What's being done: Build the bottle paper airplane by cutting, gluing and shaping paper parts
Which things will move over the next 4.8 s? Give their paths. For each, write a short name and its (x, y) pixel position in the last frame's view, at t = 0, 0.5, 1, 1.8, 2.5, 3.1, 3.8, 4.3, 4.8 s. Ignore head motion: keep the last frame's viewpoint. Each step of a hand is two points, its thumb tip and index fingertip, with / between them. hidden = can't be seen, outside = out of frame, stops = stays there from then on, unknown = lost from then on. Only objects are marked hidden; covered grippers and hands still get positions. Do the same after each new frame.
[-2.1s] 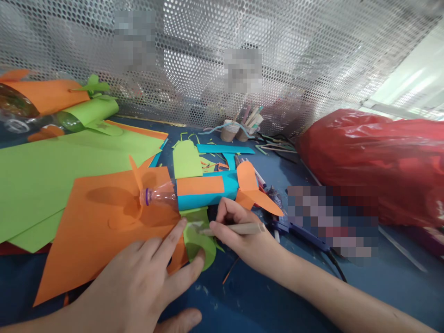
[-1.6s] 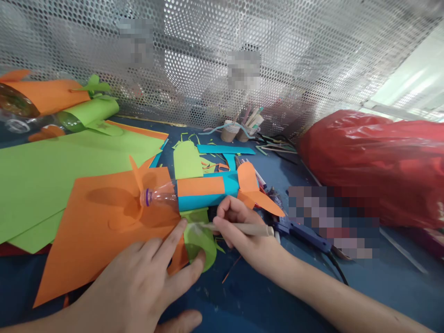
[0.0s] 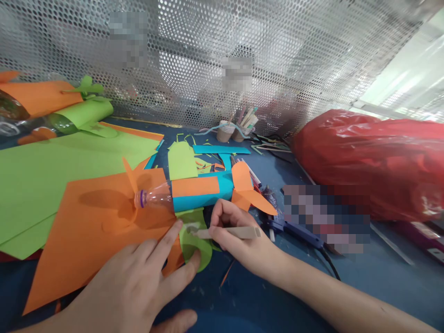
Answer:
right hand: (207, 231)/(218, 227) (205, 222)/(219, 227) (204, 219)/(219, 226) (205, 219)/(220, 226) (207, 218)/(220, 225) (208, 218)/(221, 226) (206, 215)/(219, 223) stops

